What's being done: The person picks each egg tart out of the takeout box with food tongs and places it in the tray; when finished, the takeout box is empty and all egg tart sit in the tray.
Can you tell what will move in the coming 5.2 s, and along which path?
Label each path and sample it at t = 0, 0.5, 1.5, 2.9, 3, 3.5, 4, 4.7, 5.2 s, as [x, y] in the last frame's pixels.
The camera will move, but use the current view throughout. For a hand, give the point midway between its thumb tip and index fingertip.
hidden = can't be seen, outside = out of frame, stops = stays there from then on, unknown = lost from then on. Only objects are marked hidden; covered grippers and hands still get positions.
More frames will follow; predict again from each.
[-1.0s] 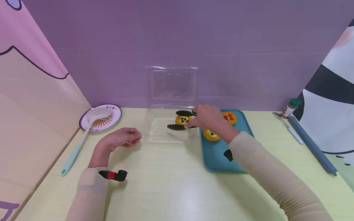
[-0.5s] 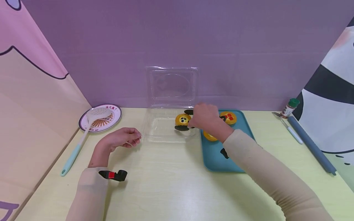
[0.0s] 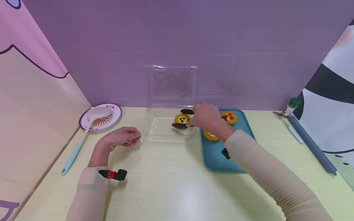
black-tipped food tongs: [196, 119] [196, 121] [199, 119] [235, 123] [237, 124] [247, 125] [251, 127] [252, 133] [251, 134]
egg tart with dark berries: [182, 120] [181, 121] [180, 118] [212, 118] [214, 118] [225, 119] [230, 123] [231, 130] [231, 131]
right hand: [187, 122] [188, 123] [190, 117] [229, 121] [231, 121] [241, 124] [246, 127] [246, 132] [245, 133]

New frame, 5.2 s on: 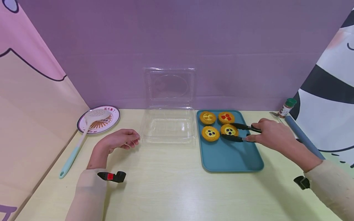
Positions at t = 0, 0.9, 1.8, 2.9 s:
black-tipped food tongs: [249, 134] [248, 135] [249, 135] [281, 131]
right hand: [242, 133] [242, 134] [243, 134] [273, 133]

